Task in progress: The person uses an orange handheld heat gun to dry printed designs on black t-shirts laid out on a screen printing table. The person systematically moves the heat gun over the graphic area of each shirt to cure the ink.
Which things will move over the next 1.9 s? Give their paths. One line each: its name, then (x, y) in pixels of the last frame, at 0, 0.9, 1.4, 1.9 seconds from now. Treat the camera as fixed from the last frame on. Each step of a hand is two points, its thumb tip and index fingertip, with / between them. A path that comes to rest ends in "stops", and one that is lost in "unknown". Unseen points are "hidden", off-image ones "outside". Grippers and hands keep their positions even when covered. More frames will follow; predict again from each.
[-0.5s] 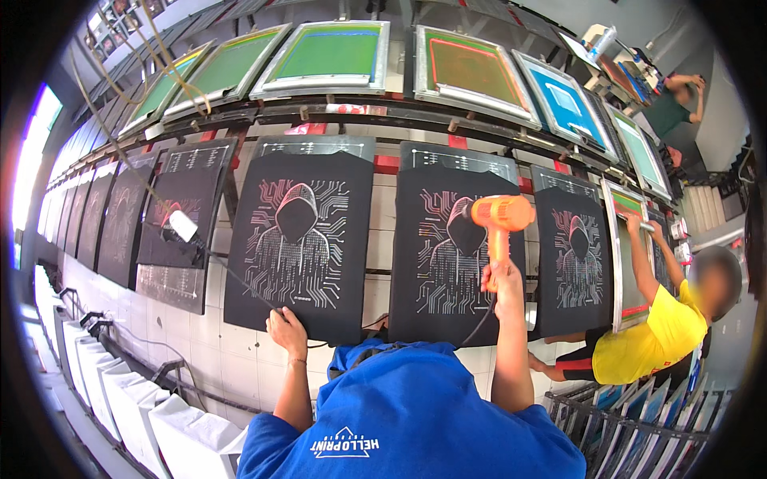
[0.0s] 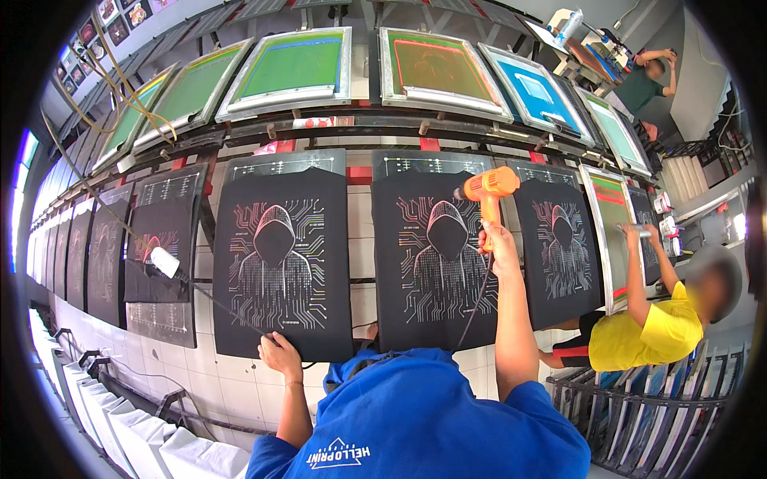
orange heat gun: (490, 192) (440, 243) (458, 301) (516, 300)
left hand: (275, 333)/(274, 338) (269, 332)/(267, 336) (264, 331)/(256, 337) (280, 344)/(270, 345)
right hand: (483, 222)/(482, 228) (441, 293)/(437, 291) (453, 350)/(454, 331) (520, 344)/(514, 325)

